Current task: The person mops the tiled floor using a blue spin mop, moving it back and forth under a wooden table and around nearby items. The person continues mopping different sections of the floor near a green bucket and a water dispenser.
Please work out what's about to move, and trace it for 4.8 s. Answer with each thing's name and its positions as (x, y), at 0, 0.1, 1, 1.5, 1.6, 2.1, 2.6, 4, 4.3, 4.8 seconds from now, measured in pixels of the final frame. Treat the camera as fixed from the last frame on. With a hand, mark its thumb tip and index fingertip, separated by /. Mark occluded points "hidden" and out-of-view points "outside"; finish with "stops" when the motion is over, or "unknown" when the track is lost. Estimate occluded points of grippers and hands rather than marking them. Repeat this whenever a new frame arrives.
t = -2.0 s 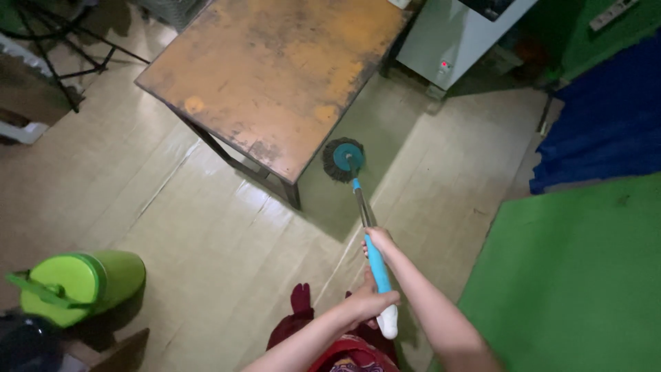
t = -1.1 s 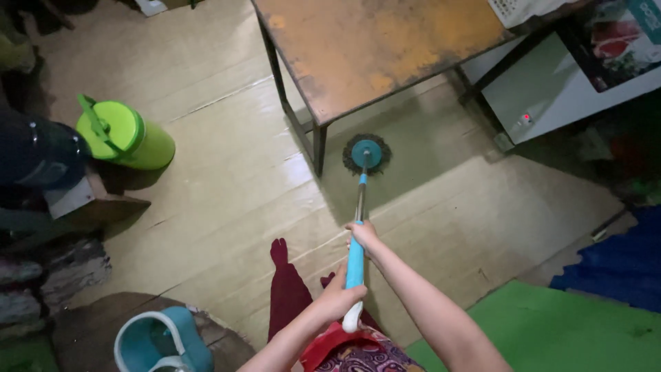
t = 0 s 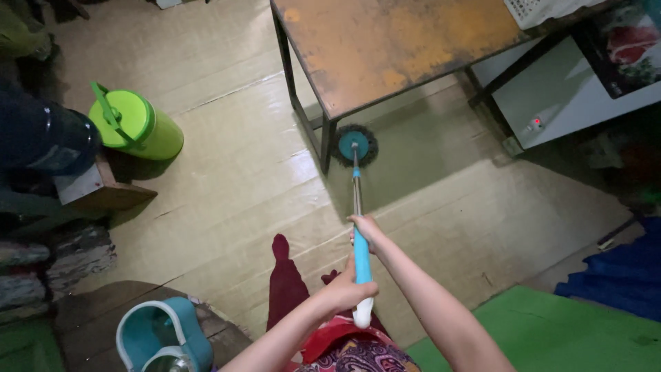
blue spin mop: (358, 205) (357, 211) (363, 171) (363, 161) (368, 168) (378, 210) (376, 209) (394, 150) (391, 159) (374, 182)
left hand: (371, 290)/(362, 254) (372, 300)/(363, 263) (374, 240)/(367, 214) (374, 229)/(365, 202) (382, 240)/(359, 212) (384, 299)/(365, 261) (388, 312)/(389, 285) (389, 215)/(383, 190) (382, 233)/(379, 213) (371, 261)/(364, 249)
right hand: (351, 219)/(353, 221) (351, 226)/(351, 230) (361, 191)/(362, 192) (362, 181)/(363, 181) (366, 187)/(364, 187) (373, 228)/(375, 226) (369, 221)/(363, 225) (407, 183)/(384, 170) (384, 198)/(377, 193) (366, 227)/(366, 223)

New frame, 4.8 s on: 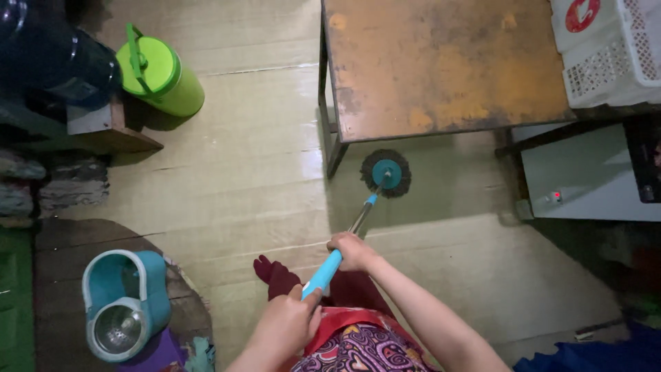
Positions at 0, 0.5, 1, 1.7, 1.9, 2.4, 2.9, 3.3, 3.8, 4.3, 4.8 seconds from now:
blue spin mop: (357, 223) (392, 200) (426, 182) (410, 203) (416, 201) (447, 187) (445, 186) (421, 206) (451, 196) (513, 177) (556, 176)
left hand: (317, 309)/(315, 293) (352, 265)/(346, 253) (405, 243)/(401, 228) (373, 278)/(373, 258) (377, 273)/(378, 252) (422, 249)/(419, 234) (411, 250)/(414, 232) (373, 274)/(379, 252) (418, 261)/(419, 242) (501, 239)/(493, 223) (555, 243)/(547, 221)
right hand: (336, 261)/(338, 256) (367, 234)/(366, 227) (406, 209)/(402, 204) (381, 235)/(381, 230) (385, 231)/(387, 228) (419, 211)/(417, 206) (416, 211)/(416, 205) (395, 236)/(391, 227) (417, 225)/(417, 216) (474, 207)/(474, 199) (516, 207)/(512, 199)

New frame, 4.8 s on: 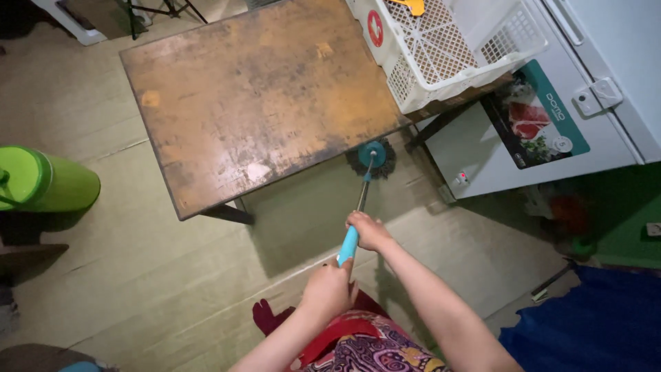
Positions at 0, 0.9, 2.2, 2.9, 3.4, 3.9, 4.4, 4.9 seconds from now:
blue spin mop: (362, 204) (343, 222) (387, 179) (386, 185) (388, 176) (394, 177) (372, 226) (358, 254)
left hand: (351, 283)/(344, 261) (322, 312)/(320, 285) (373, 244)/(372, 232) (365, 262)/(366, 246) (367, 239)/(368, 229) (381, 245)/(381, 228) (339, 309)/(345, 294) (313, 352)/(325, 328)
right hand: (356, 235)/(351, 228) (332, 256)/(329, 250) (373, 210)/(369, 207) (374, 222)/(374, 215) (377, 210)/(366, 200) (377, 211)/(378, 205) (360, 260)/(352, 252) (341, 285)/(339, 280)

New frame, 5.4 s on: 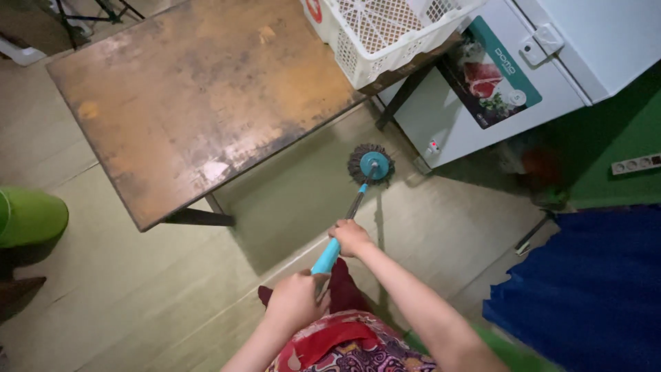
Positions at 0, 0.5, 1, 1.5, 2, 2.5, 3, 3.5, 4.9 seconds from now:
blue spin mop: (352, 212) (392, 187) (401, 193) (407, 177) (412, 179) (388, 197) (378, 215) (389, 205) (320, 251)
left hand: (324, 293)/(323, 279) (384, 259)/(379, 243) (393, 275)/(387, 258) (402, 245)/(394, 234) (405, 251)/(400, 234) (365, 274)/(364, 263) (349, 291)/(349, 289) (370, 277)/(368, 266) (276, 343)/(280, 324)
right hand: (342, 244)/(335, 238) (380, 215)/(374, 209) (390, 228)/(387, 224) (394, 209)/(389, 204) (400, 212)/(396, 208) (370, 230)/(366, 224) (363, 244)/(358, 244) (378, 233)/(372, 230) (312, 279)/(306, 273)

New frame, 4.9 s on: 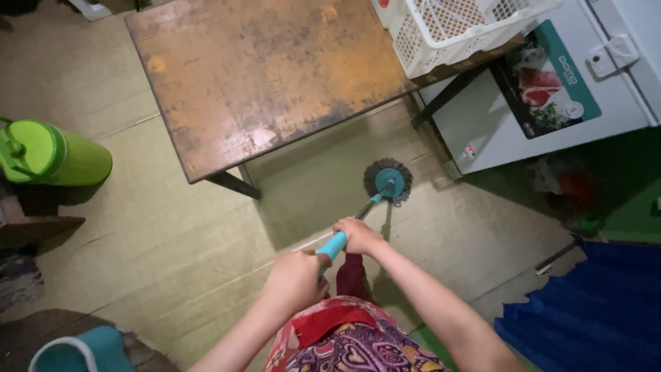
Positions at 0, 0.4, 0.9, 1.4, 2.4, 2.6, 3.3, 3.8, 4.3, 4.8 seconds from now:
blue spin mop: (362, 214) (393, 200) (416, 195) (389, 197) (343, 228) (357, 214) (309, 222) (261, 260) (296, 241) (322, 212)
left hand: (319, 282)/(323, 267) (361, 261)/(360, 248) (391, 258)/(392, 243) (354, 268)/(358, 254) (314, 314)/(309, 295) (330, 289)/(329, 274) (251, 301)/(262, 281) (198, 357)/(204, 341) (270, 324)/(255, 316) (300, 280)/(290, 270)
right hand: (344, 244)/(340, 238) (373, 226)/(370, 222) (399, 223)/(394, 217) (366, 229)/(362, 223) (332, 258)/(331, 252) (350, 239)/(347, 234) (303, 250)/(293, 241) (260, 289)/(248, 277) (292, 270)/(286, 262) (317, 240)/(312, 233)

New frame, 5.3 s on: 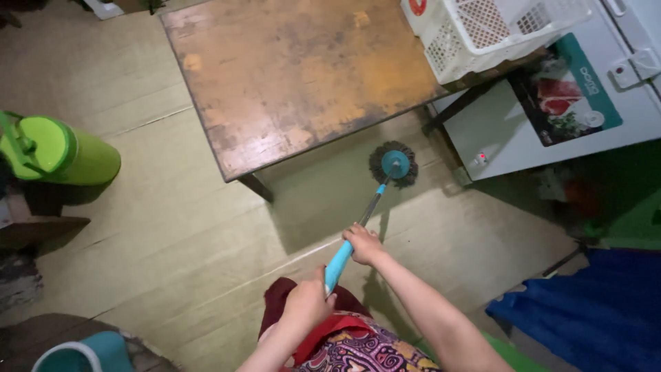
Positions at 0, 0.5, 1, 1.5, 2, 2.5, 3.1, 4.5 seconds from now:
blue spin mop: (367, 217) (299, 243) (277, 252) (312, 237) (318, 226) (253, 255) (195, 295) (304, 261)
left hand: (329, 297)/(319, 269) (231, 334)/(227, 298) (214, 332)/(211, 301) (263, 310)/(258, 287) (269, 297)/(265, 271) (171, 339)/(174, 303) outside/(103, 354) (251, 344)/(248, 316)
right hand: (353, 246)/(346, 239) (283, 274)/(277, 263) (273, 281)/(261, 271) (310, 265)/(301, 257) (316, 256)/(309, 243) (244, 282)/(240, 270) (191, 320)/(185, 308) (302, 290)/(292, 274)

